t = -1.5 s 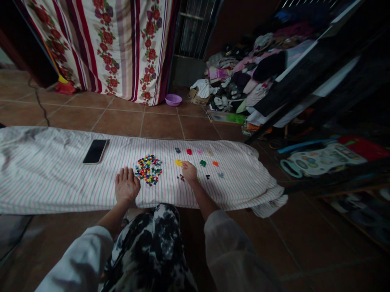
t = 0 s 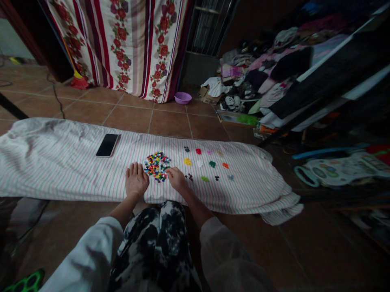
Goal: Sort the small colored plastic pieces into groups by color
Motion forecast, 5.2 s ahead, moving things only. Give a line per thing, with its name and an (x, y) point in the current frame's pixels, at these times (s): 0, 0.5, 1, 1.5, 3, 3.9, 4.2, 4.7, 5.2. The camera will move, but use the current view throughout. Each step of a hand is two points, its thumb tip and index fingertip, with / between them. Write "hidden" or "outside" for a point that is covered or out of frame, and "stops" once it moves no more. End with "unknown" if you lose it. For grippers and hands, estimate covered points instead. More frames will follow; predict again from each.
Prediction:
small brown plastic piece: (166, 171) (167, 171) (167, 169) (189, 174) (189, 176) (188, 176) hidden hidden hidden
right hand: (170, 174)/(165, 172) (171, 173)/(166, 171) (168, 172)/(166, 171) (190, 175)/(187, 174) (191, 180)/(189, 173) (188, 177)/(185, 173) (176, 178)/(171, 175) (167, 179)/(162, 177) (172, 179)/(167, 176)

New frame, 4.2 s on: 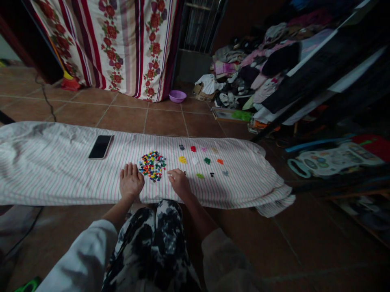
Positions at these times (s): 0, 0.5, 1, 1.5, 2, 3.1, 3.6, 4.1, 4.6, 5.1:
small brown plastic piece: hidden (161, 173) (164, 174) (184, 173) (184, 174) hidden hidden hidden hidden hidden
right hand: (171, 176)/(167, 174) (162, 178)/(158, 177) (167, 178)/(162, 175) (186, 176)/(182, 173) (185, 177)/(183, 172) (168, 181)/(163, 178) (162, 178)/(156, 175) (159, 169)/(156, 167) (156, 162)/(154, 160) (154, 160)/(153, 159)

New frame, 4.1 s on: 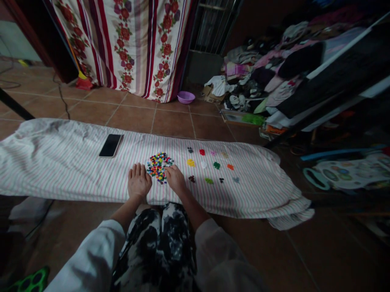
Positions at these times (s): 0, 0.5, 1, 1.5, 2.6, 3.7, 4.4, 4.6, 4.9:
small light green plastic piece: hidden hidden hidden (161, 162) (167, 168) (210, 184) (210, 183) (211, 183) hidden
right hand: (167, 172)/(163, 169) (164, 163)/(161, 162) (162, 162)/(161, 161) (163, 162)/(161, 162) (168, 170)/(167, 168) (211, 187)/(211, 183) (210, 185)/(211, 179) (212, 186)/(212, 181) (193, 185)/(189, 182)

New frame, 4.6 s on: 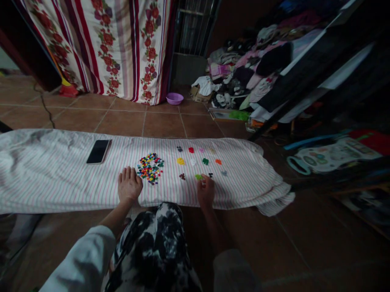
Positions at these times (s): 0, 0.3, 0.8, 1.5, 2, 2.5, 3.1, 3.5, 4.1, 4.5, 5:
small yellow plastic piece: hidden hidden hidden hidden hidden (152, 167) (161, 165) (181, 160) (181, 161) hidden hidden
right hand: (201, 181)/(201, 176) (183, 182)/(179, 179) (158, 178)/(154, 175) (153, 173)/(152, 174) (153, 171)/(152, 173) (153, 172)/(153, 173) (163, 168)/(161, 165) (182, 161)/(179, 160) (183, 162)/(179, 161) (167, 171)/(162, 168) (163, 173)/(162, 172)

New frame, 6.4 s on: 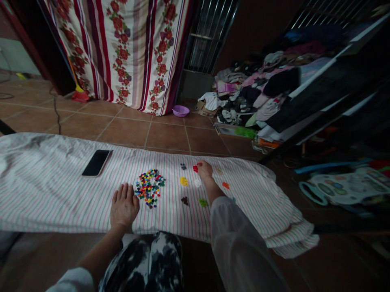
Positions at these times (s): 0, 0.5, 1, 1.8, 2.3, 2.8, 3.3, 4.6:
small yellow plastic piece: hidden hidden hidden (157, 186) (161, 186) (185, 179) (182, 181) hidden
right hand: (200, 166)/(196, 165) (201, 165)/(197, 165) (176, 179)/(171, 176) (159, 191)/(156, 189) (163, 189)/(160, 187) (188, 183)/(184, 179) (183, 185)/(178, 179) (159, 200)/(158, 199)

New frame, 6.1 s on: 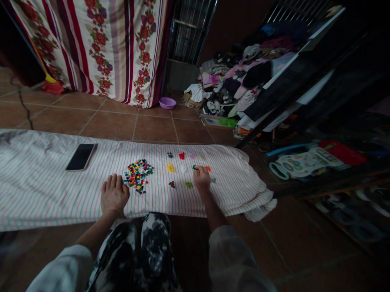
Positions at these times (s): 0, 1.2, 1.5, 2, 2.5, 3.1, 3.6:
small dark plastic piece: hidden (143, 192) (144, 191) (145, 193) (145, 193) (158, 195) (188, 191)
right hand: (197, 171)/(194, 168) (144, 193)/(144, 193) (146, 193)/(145, 192) (147, 196)/(143, 193) (149, 198)/(143, 195) (160, 199)/(156, 195) (188, 195)/(186, 191)

